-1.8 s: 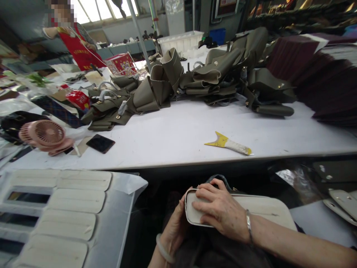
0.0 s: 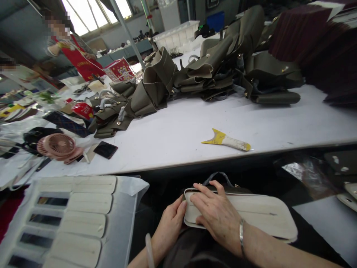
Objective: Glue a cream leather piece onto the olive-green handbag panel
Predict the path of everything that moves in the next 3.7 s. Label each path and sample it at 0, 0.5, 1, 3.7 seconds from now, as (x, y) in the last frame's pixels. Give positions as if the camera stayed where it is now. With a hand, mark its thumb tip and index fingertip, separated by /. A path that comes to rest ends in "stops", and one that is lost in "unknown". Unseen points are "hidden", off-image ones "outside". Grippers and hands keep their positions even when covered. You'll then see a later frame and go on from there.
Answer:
olive-green handbag with cream leather base: (238, 214) (239, 212) (238, 216) (227, 210)
left hand: (188, 200)/(193, 191) (188, 197)/(192, 189) (183, 204)/(189, 192) (280, 239)/(292, 228)
right hand: (193, 218)/(190, 205) (194, 210)/(190, 201) (193, 218)/(190, 203) (267, 190)/(248, 197)

